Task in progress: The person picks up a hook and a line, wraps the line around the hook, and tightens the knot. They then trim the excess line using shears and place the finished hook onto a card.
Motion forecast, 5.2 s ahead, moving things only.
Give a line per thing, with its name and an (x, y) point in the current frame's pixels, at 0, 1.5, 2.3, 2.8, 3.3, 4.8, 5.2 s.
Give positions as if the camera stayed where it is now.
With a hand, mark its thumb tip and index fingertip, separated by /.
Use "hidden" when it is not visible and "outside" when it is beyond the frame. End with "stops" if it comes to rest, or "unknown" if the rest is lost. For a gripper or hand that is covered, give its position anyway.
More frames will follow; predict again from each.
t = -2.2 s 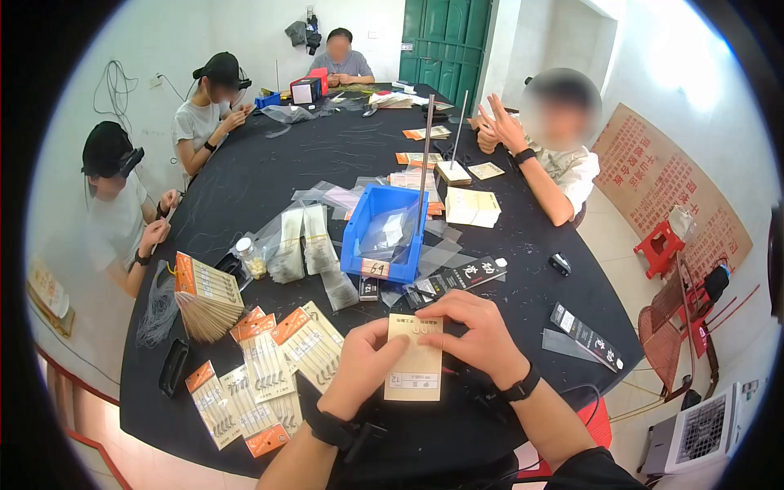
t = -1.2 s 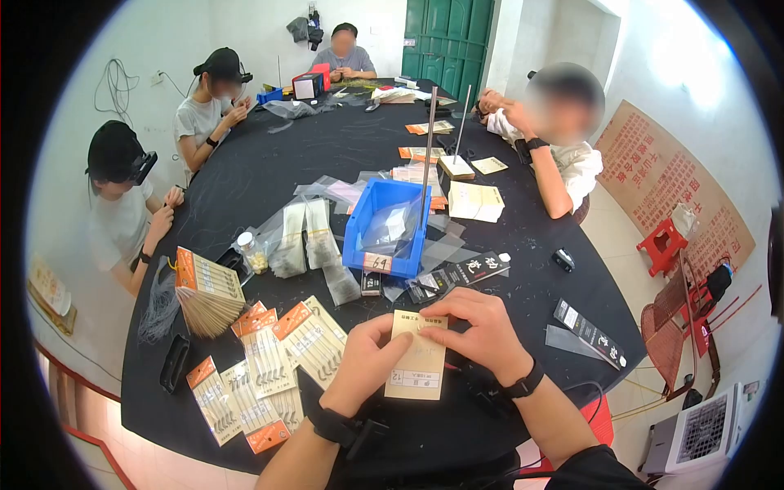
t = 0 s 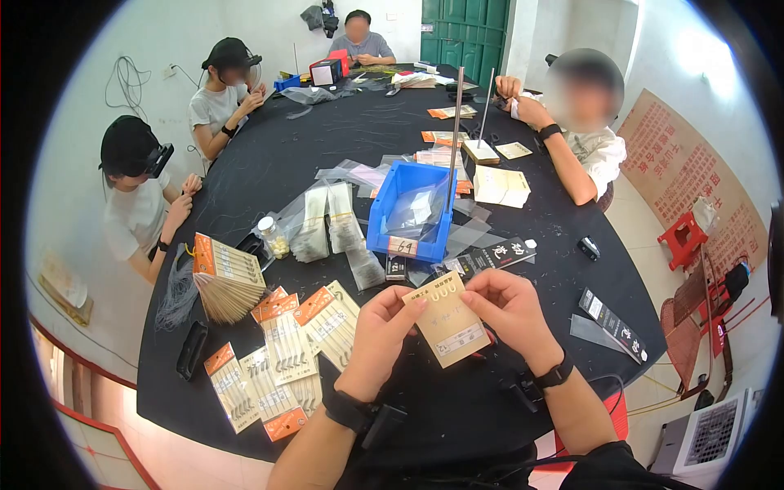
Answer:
cream paper hook card: (446, 320) (461, 333) (455, 305) (454, 311) (454, 310) (469, 334) (469, 336)
left hand: (423, 298)/(426, 299) (448, 327)/(451, 318) (422, 298)/(423, 295) (423, 303)/(424, 302) (428, 306)/(427, 303) (447, 326)/(450, 317) (446, 327)/(449, 319)
right hand: (467, 295)/(466, 296) (461, 311)/(462, 294) (471, 291)/(470, 288) (468, 298)/(468, 293) (470, 295)/(468, 291) (461, 308)/(462, 292) (461, 310)/(461, 293)

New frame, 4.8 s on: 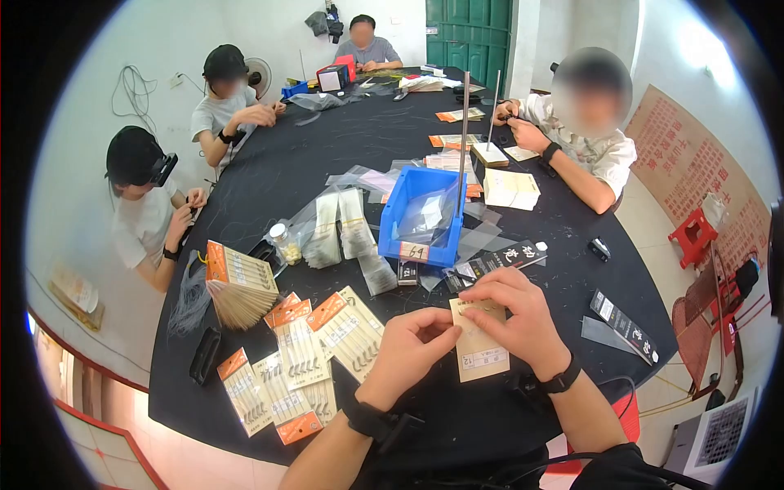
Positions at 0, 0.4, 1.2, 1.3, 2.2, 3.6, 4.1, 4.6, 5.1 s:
cream paper hook card: (480, 338) (480, 340) (470, 342) stops
small fishing hook with thin line: hidden hidden hidden hidden hidden hidden hidden (356, 132) (389, 314)
left hand: (458, 330)/(461, 321) (458, 331)/(460, 323) (450, 332)/(452, 325) (446, 329)/(445, 319) (493, 417)/(504, 432) (502, 376)/(518, 383) (502, 377)/(523, 383) (488, 383)/(505, 395) (462, 334)/(506, 349)
right hand: (472, 313)/(473, 296) (472, 314)/(472, 297) (474, 318)/(474, 298) (472, 323)/(472, 299) (393, 238)/(384, 235) (370, 158)/(373, 149) (377, 152)/(386, 151) (350, 126)/(361, 134) (402, 294)/(409, 298)

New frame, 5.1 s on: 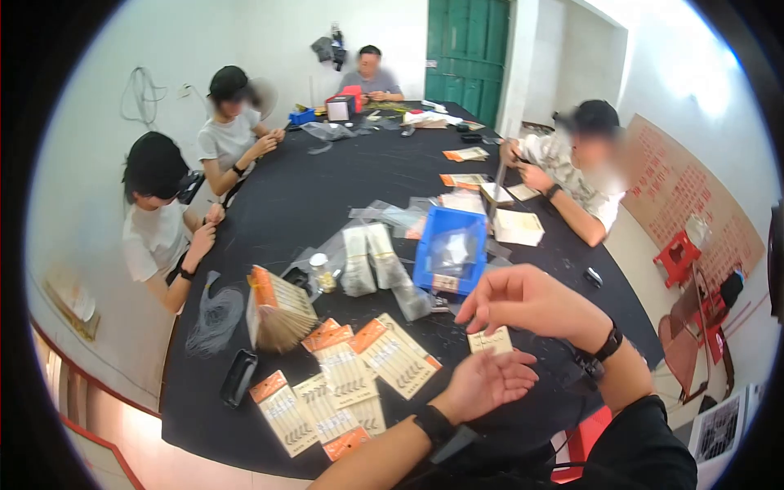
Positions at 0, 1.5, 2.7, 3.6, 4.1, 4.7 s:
small fishing hook with thin line: (467, 330) hidden (464, 350) (459, 352) (463, 351) (472, 347)
left hand: (497, 347)/(532, 357) (437, 332)/(471, 317) (440, 332)/(470, 309) (442, 339)/(464, 322) (454, 342)/(467, 342) (450, 333)/(469, 330)
right hand: (479, 314)/(481, 317) (488, 365)/(491, 354) (498, 345)/(491, 337) (484, 351)/(479, 350) (472, 357)/(468, 352) (478, 356)/(479, 351)

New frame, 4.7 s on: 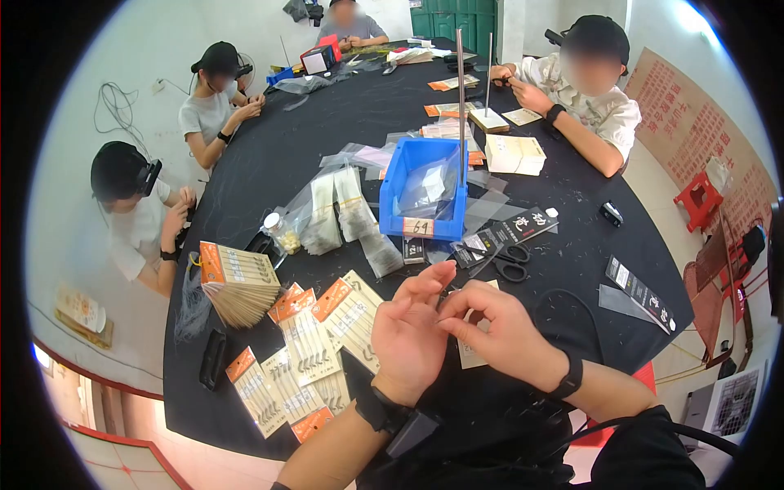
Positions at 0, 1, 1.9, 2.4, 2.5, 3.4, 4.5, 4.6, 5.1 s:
small fishing hook with thin line: (439, 315) (475, 299) (477, 295) (474, 295) (476, 295) (481, 294) (499, 278) (498, 278) (485, 291)
left hand: (406, 298)/(431, 293) (468, 302)/(466, 303) (472, 305)/(472, 304) (469, 303)/(470, 304) (470, 304)/(472, 305) (472, 306)/(476, 308) (405, 280)/(391, 247) (404, 279)/(371, 244) (475, 314)/(467, 276)
right hand: (448, 327)/(452, 319) (488, 300)/(495, 291) (489, 296)/(489, 290) (490, 298)/(492, 293) (491, 296)/(493, 292) (491, 292)/(490, 284) (507, 273)/(508, 268) (507, 271)/(509, 266) (495, 288)/(497, 284)

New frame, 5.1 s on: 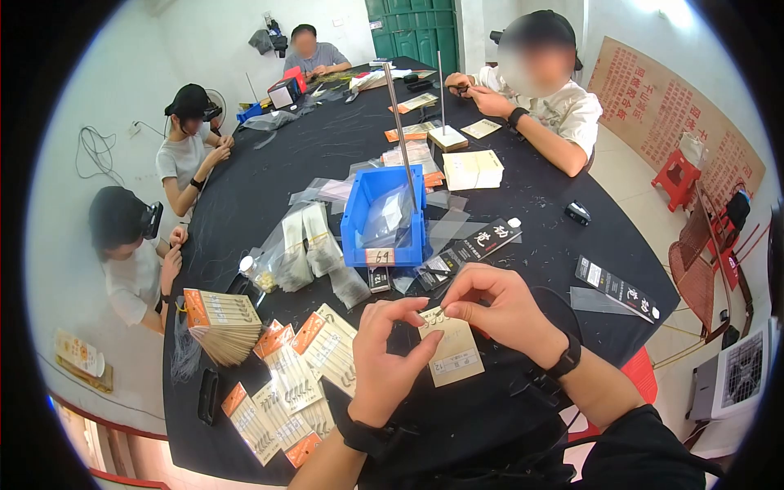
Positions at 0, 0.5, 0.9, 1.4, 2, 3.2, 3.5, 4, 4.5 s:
small fishing hook with thin line: (439, 314) (433, 321) (438, 312) (403, 314) (408, 316) (440, 319) (441, 324) stops
left hand: (434, 336)/(419, 302) (433, 334)/(429, 308) (431, 335)/(424, 311) (398, 325)/(389, 299) (392, 329)/(382, 303) (433, 329)/(441, 321) (438, 331)/(442, 330) (440, 340)/(440, 341) (440, 339)/(442, 338)
right hand: (447, 311)/(449, 305) (442, 320)/(444, 316) (453, 302)/(455, 299) (473, 272)/(474, 270) (479, 267)/(480, 266) (447, 313)/(449, 309) (444, 320)/(448, 316) (448, 322)/(444, 317) (451, 316)/(450, 314)

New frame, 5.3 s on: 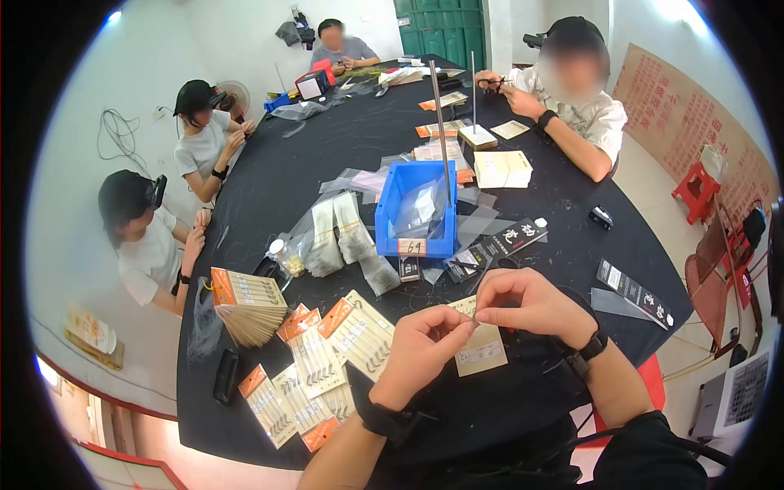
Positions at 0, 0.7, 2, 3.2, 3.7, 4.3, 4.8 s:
small fishing hook with thin line: (474, 320) (474, 325) (469, 311) (463, 308) (470, 313) stops
left hand: (471, 326)/(471, 326) (471, 331)/(466, 332) (456, 312)/(462, 320) (461, 311)/(464, 320) (470, 318)/(475, 320) (472, 319)/(474, 324) (464, 317)/(472, 320)

